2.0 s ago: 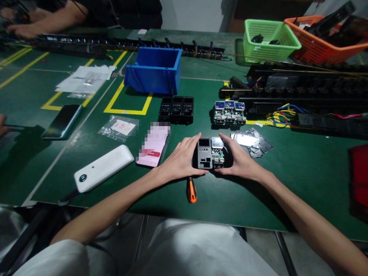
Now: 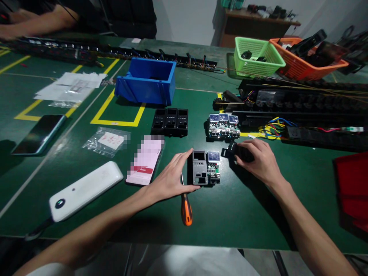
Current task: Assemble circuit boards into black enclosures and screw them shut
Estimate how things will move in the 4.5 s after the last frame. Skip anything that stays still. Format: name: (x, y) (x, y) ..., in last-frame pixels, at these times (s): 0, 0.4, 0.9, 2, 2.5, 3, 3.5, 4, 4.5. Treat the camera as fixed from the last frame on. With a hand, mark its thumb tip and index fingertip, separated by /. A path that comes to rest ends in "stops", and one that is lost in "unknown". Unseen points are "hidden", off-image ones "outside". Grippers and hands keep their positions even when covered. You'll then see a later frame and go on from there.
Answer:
black plastic enclosure: (200, 168) (200, 168) (198, 168) (195, 168) (198, 165) (210, 176) (211, 174) (211, 177) (210, 178)
flat black cover plate: (240, 152) (227, 156) (226, 164) (228, 174) (229, 179) stops
black smartphone: (145, 160) (145, 160) (145, 160) (145, 160) (145, 160) (145, 160) (147, 158) (143, 151) (140, 143)
left hand: (198, 188)/(195, 149) (199, 187)/(195, 149) (196, 186)/(195, 149) (196, 189)/(193, 146) (198, 187)/(190, 141) (176, 156)/(159, 122) (159, 155)/(145, 132) (156, 146)/(140, 131) (154, 138)/(139, 118)
right hand: (237, 156)/(236, 146) (227, 160)/(226, 146) (222, 161)/(225, 153) (225, 162)/(222, 157) (225, 169)/(224, 152) (211, 198)/(217, 155) (211, 195)/(220, 155) (211, 199)/(220, 158) (211, 200)/(219, 160)

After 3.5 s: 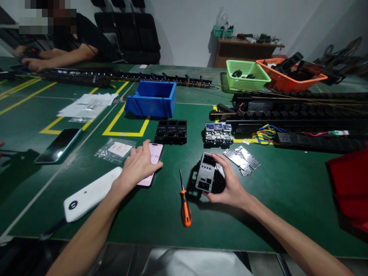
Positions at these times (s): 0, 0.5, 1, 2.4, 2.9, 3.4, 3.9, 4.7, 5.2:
black plastic enclosure: (206, 173) (205, 175) (205, 176) (188, 160) (182, 159) (188, 169) (189, 171) (189, 168) (187, 167)
black smartphone: (151, 163) (147, 157) (145, 151) (142, 147) stops
left hand: (161, 160)/(149, 141) (159, 152)/(145, 139) (157, 145)/(145, 129) (189, 161)/(191, 146) (179, 152)/(189, 151) (186, 160)/(196, 163) (186, 160)/(199, 161) (184, 158)/(198, 159) (182, 157)/(199, 157)
right hand: (207, 193)/(212, 156) (206, 196)/(212, 158) (207, 197)/(211, 159) (205, 192)/(212, 149) (205, 188)/(212, 153) (200, 196)/(214, 153) (201, 192)/(211, 155) (205, 188)/(211, 157) (205, 186)/(212, 158)

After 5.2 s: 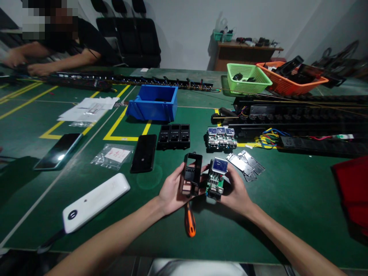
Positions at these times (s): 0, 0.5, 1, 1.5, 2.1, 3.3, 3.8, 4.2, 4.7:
black plastic enclosure: (191, 175) (192, 175) (190, 176) (194, 178) (196, 180) stops
green circuit board with display: (217, 178) (212, 179) (216, 181) (216, 179) (215, 180) (214, 182) (214, 182) (212, 182) (210, 185)
left hand: (187, 164)/(204, 164) (187, 164)/(203, 166) (188, 164)/(203, 162) (191, 170)/(203, 171) (196, 172)/(202, 166) (194, 170)/(204, 169) (196, 171)/(201, 165) (196, 171)/(201, 165) (195, 170)/(210, 174)
right hand: (210, 194)/(218, 165) (216, 192)/(222, 162) (216, 196)/(225, 162) (215, 196)/(226, 161) (212, 199)/(224, 161) (212, 204)/(223, 163) (210, 203)/(221, 164) (208, 203)/(219, 163) (207, 206)/(221, 165)

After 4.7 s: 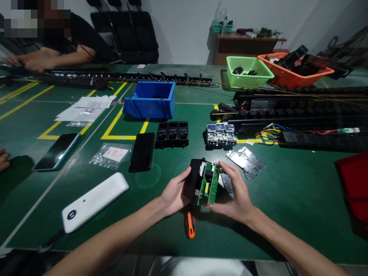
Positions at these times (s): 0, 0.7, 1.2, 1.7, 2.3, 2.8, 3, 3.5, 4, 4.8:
green circuit board with display: (208, 184) (206, 187) (207, 187) (205, 186) (204, 185) (203, 185) (205, 185) (201, 182) (198, 182) (195, 173)
left hand: (193, 169)/(208, 172) (196, 172)/(208, 172) (197, 172)/(206, 168) (198, 174)/(206, 169) (205, 191)/(206, 174) (206, 189)/(206, 174) (208, 193)/(208, 175) (204, 187)/(203, 172) (202, 184)/(201, 170) (193, 172)/(188, 158)
right hand: (205, 205)/(219, 164) (202, 208)/(213, 169) (203, 208)/(212, 171) (201, 210)/(209, 171) (201, 204)/(205, 170) (205, 201)/(207, 172) (204, 202)/(208, 172) (202, 200)/(207, 168) (209, 192)/(203, 177) (208, 194)/(208, 169)

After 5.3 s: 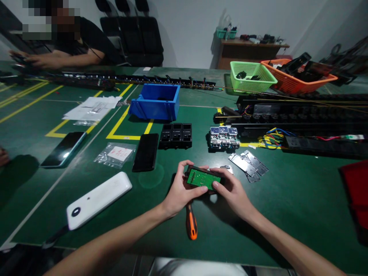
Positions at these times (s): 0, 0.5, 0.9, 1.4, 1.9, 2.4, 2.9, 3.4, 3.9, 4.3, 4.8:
black plastic enclosure: (203, 179) (208, 178) (209, 176) (209, 178) (208, 179) (209, 178) (217, 181) (214, 186) (214, 183) (208, 171) (207, 177)
green circuit board with display: (203, 180) (207, 181) (209, 183) (209, 182) (208, 179) (208, 184) (208, 185) (208, 187) (208, 181) stops
left hand: (207, 189)/(195, 166) (204, 181)/(203, 165) (207, 186)/(204, 164) (207, 187)/(207, 172) (202, 178)/(205, 168) (207, 188)/(206, 168) (200, 193)/(205, 180) (194, 199)/(197, 200) (205, 200)/(199, 177) (202, 178)/(192, 166) (204, 180)/(202, 165)
right hand: (214, 182)/(212, 172) (218, 178)/(214, 169) (220, 178)/(218, 165) (221, 177)/(218, 170) (222, 175)/(216, 171) (221, 178)/(218, 169) (226, 188)/(229, 172) (229, 192)/(231, 187) (224, 190)/(228, 172) (221, 177)/(222, 161) (219, 178)/(218, 167)

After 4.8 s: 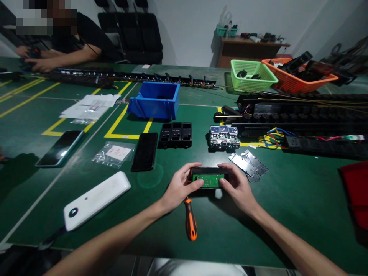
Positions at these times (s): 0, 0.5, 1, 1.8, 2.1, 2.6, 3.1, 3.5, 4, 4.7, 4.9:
black plastic enclosure: (208, 177) (208, 180) (208, 181) (209, 180) (206, 173) (203, 169) (201, 167) (201, 167) (210, 179) (208, 187) (208, 188)
green circuit board with display: (208, 181) (208, 182) (208, 182) (209, 182) (205, 173) (202, 168) (200, 167) (200, 166) (209, 179) (200, 180) hidden
flat black cover plate: hidden hidden hidden hidden (231, 182) (227, 177) (224, 177) (227, 172) (236, 164) (214, 185) (211, 185)
left hand: (204, 181)/(203, 165) (203, 179)/(206, 170) (204, 181)/(206, 171) (205, 182)/(206, 170) (203, 179)/(201, 166) (203, 179)/(197, 162) (202, 177)/(196, 161) (202, 177)/(194, 161) (209, 190)/(204, 172) (212, 197)/(211, 177) (211, 197)/(211, 177)
right hand: (220, 179)/(219, 167) (220, 180)/(217, 173) (220, 179)/(217, 173) (222, 178)/(217, 173) (238, 164)/(239, 157) (227, 177)/(233, 173) (228, 183)/(225, 171) (232, 175)/(227, 170) (233, 170)/(235, 155) (215, 197)/(214, 176) (215, 196)/(212, 177)

